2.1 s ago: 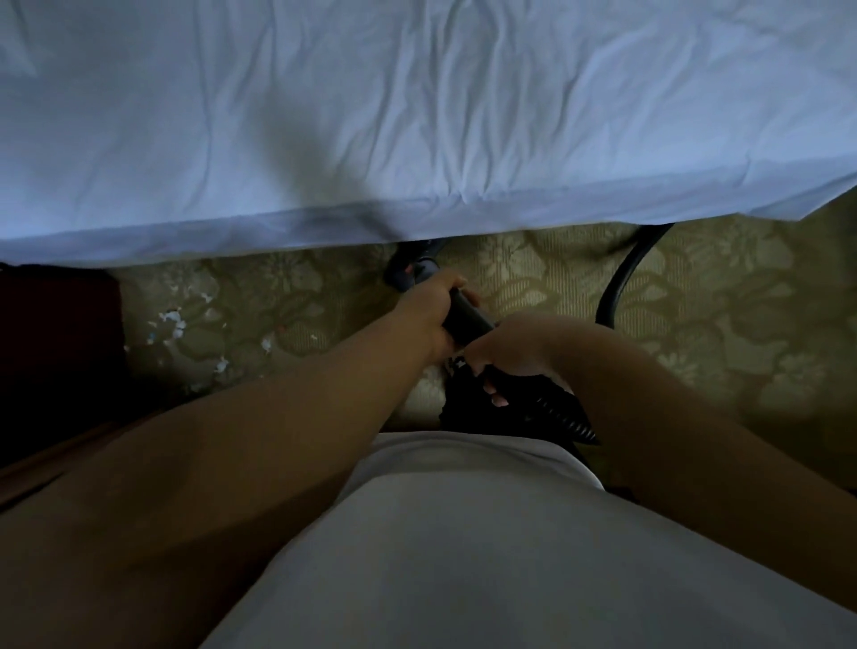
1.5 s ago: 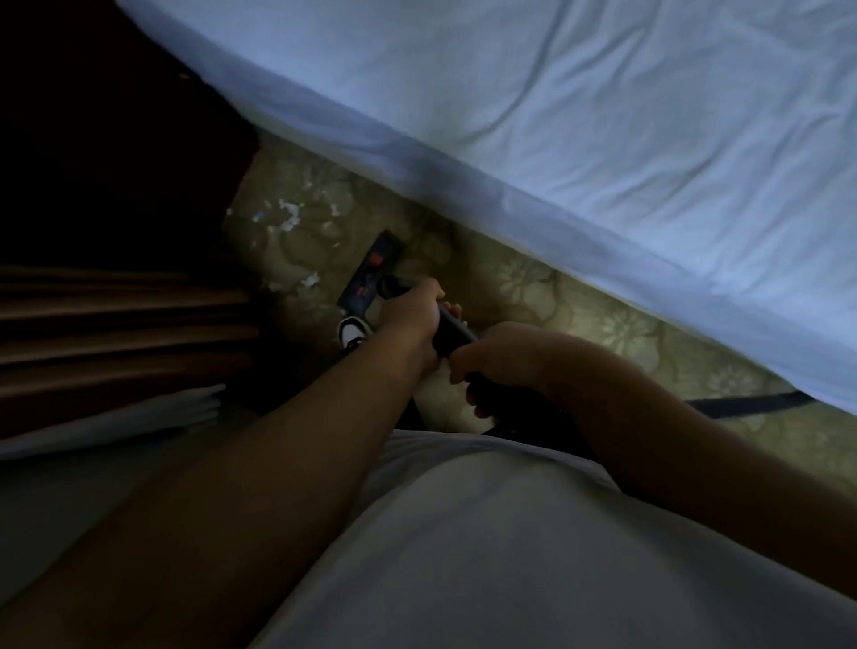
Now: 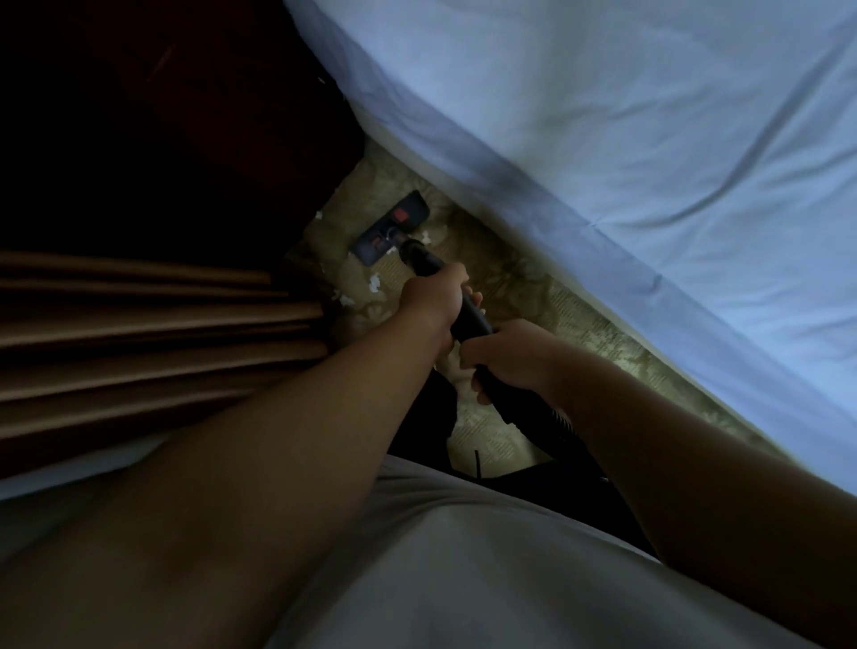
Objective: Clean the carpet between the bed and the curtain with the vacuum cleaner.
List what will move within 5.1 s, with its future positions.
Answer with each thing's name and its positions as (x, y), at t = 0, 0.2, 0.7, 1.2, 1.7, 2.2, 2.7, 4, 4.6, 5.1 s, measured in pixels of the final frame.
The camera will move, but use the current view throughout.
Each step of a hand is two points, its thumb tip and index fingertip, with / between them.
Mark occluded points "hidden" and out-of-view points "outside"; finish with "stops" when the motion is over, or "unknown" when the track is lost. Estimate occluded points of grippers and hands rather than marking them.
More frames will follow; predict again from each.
black vacuum wand with floor nozzle and hose: (467, 318) (532, 355) (657, 480) (589, 484) (397, 377) (362, 322) (412, 370) (658, 588) (443, 566) (486, 590)
left hand: (465, 283)/(463, 290) (528, 315)/(527, 323) (648, 431)/(653, 440) (578, 433)/(579, 439) (399, 341)/(394, 347) (365, 291)/(364, 296) (412, 335)/(413, 341) (647, 532)/(646, 542) (434, 514)/(433, 529) (461, 537)/(466, 543)
right hand: (467, 365)/(472, 375) (537, 415)/(544, 423) (683, 554)/(687, 555) (609, 564)/(619, 562) (406, 428)/(417, 432) (368, 359)/(377, 366) (416, 423)/(426, 430) outside (459, 634)/(477, 640) outside

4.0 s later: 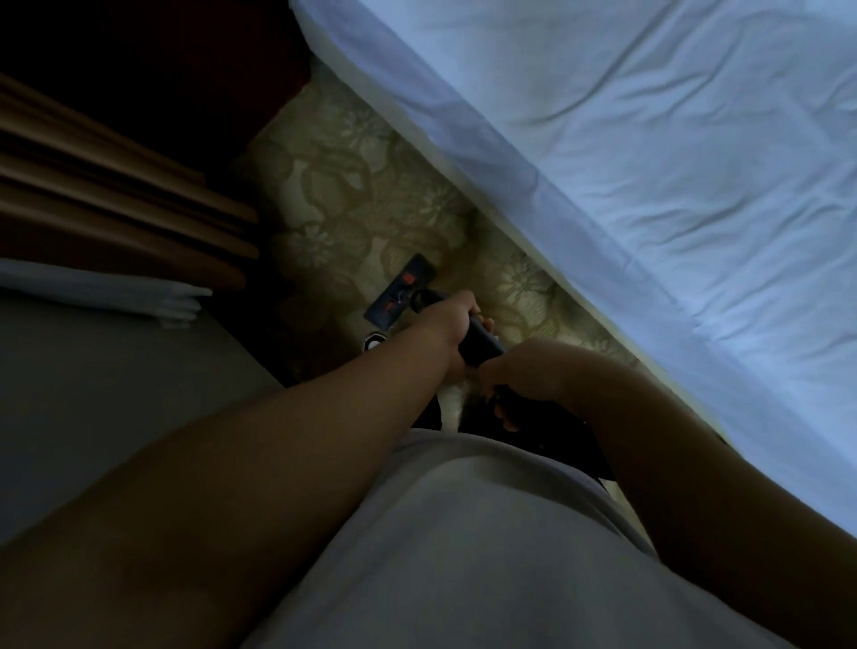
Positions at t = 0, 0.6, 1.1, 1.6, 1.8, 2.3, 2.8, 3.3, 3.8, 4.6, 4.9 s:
black vacuum wand with floor nozzle and hose: (477, 344) (320, 344) (357, 374) (531, 430) (590, 439) (661, 468) (504, 454) (434, 526) (555, 584) (628, 639) (528, 618)
left hand: (480, 317)/(475, 318) (321, 316)/(316, 322) (344, 344)/(348, 349) (511, 398)/(516, 401) (569, 405)/(571, 413) (647, 430)/(648, 436) (496, 408)/(499, 424) (415, 488)/(421, 485) (527, 540)/(538, 544) (594, 597)/(600, 605) (495, 582)/(513, 600)
right hand: (479, 389)/(495, 399) (323, 382)/(339, 391) (369, 413)/(380, 423) (568, 471)/(574, 471) (630, 489)/(633, 483) (704, 531)/(723, 549) (516, 515)/(526, 521) (461, 589)/(470, 587) outside outside outside/(580, 644)

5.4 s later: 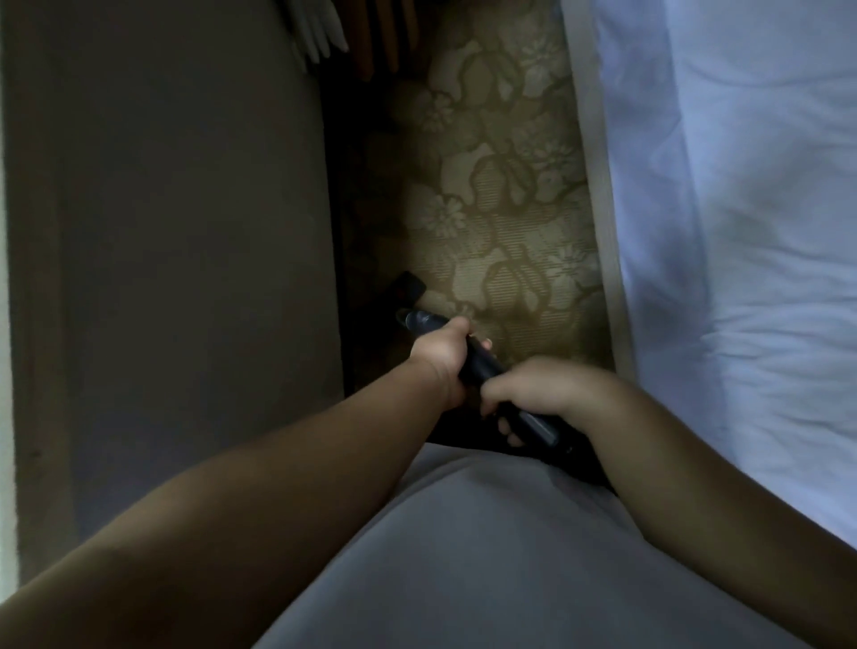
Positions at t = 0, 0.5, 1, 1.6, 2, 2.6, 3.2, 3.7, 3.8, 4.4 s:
black vacuum wand with floor nozzle and hose: (478, 364) (505, 221) (446, 55) outside outside outside (552, 99) (589, 292) (587, 319) (626, 476)
left hand: (478, 331)/(485, 342) (501, 183)/(504, 203) (449, 33)/(453, 47) outside outside outside (564, 102)/(561, 100) (604, 283)/(603, 290) (600, 310)/(599, 321) (635, 450)/(630, 460)
right hand: (483, 411)/(488, 418) (505, 263)/(508, 273) (432, 79)/(436, 100) outside outside outside (528, 110)/(531, 124) (568, 306)/(573, 321) (565, 333)/(564, 350) (624, 507)/(608, 522)

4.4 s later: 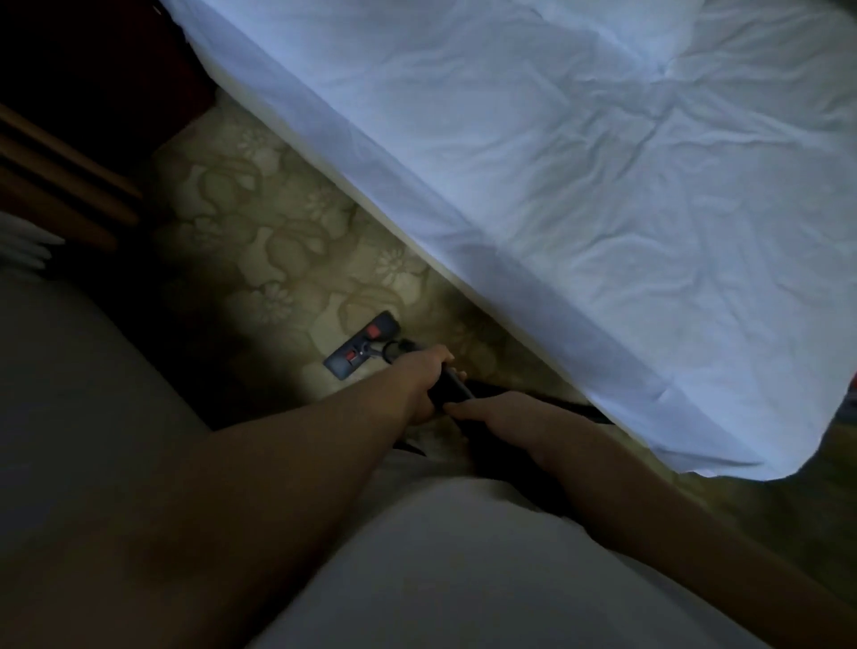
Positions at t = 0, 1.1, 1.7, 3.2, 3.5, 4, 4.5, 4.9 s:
black vacuum wand with floor nozzle and hose: (449, 385) outside outside outside outside outside outside outside
left hand: (453, 361)/(457, 371) (438, 632)/(447, 634) outside outside outside outside outside outside
right hand: (442, 412)/(454, 433) outside outside outside outside outside outside outside

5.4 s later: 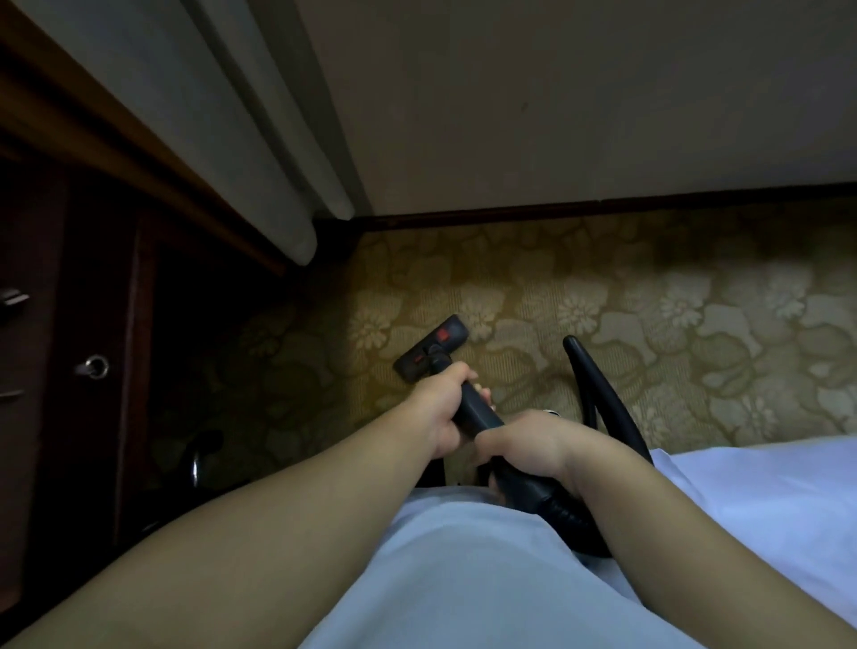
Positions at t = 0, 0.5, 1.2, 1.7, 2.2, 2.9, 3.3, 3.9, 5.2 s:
black vacuum wand with floor nozzle and hose: (473, 409) (492, 449) (802, 548) (740, 520) (510, 296) (432, 310) (498, 404) outside outside
left hand: (480, 379)/(481, 385) (492, 413)/(493, 420) (814, 519)/(808, 527) (751, 484)/(745, 492) (515, 273)/(517, 279) (413, 286)/(414, 297) (460, 383)/(461, 389) (416, 637)/(424, 625) outside
right hand: (474, 463)/(480, 472) (504, 503)/(510, 510) (785, 586)/(776, 599) (729, 563)/(728, 569) (506, 328)/(510, 338) (469, 334)/(478, 340) (552, 423)/(557, 418) outside outside

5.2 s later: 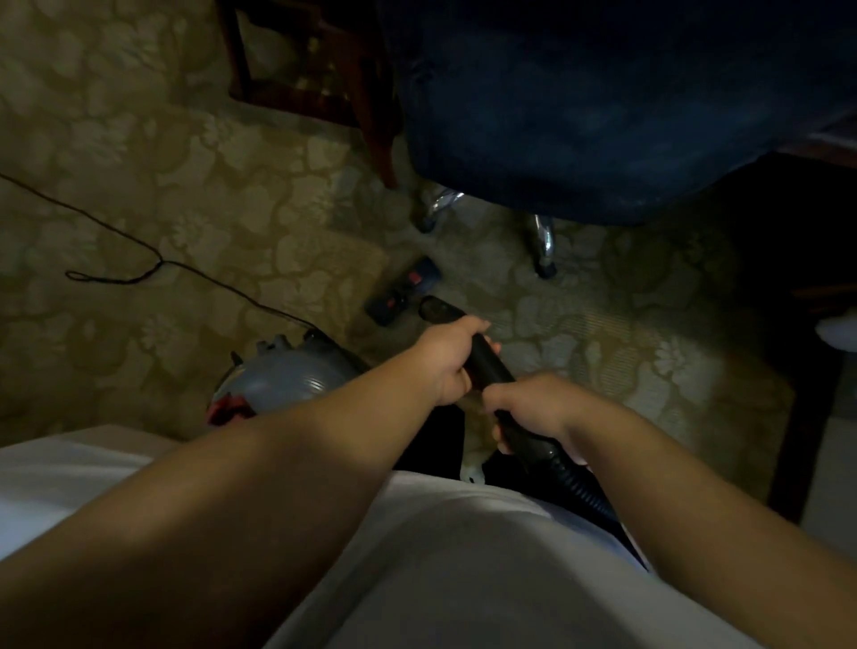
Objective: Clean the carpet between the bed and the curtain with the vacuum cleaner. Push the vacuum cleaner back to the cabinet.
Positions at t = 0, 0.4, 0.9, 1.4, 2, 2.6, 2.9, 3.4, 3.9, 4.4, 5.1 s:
black vacuum wand with floor nozzle and hose: (485, 363) (694, 443) (737, 420) (528, 383) (293, 329) (404, 312) (508, 285) (427, 325) (315, 486) (258, 545) (343, 518)
left hand: (490, 329)/(490, 336) (694, 406)/(694, 415) (740, 385)/(735, 386) (522, 343)/(527, 353) (293, 296)/(298, 304) (396, 279)/(402, 290) (481, 252)/(487, 278) (403, 435)/(412, 441) (278, 527)/(308, 523) (297, 586)/(295, 589) (347, 545)/(339, 563)
right hand: (480, 412)/(486, 420) (706, 509)/(701, 512) (744, 484)/(740, 489) (541, 437)/(548, 444) (297, 372)/(303, 378) (423, 354)/(441, 357) (530, 322)/(552, 325) (435, 361)/(445, 358) (271, 513)/(277, 447) (313, 466)/(324, 453) (344, 466)/(360, 459)

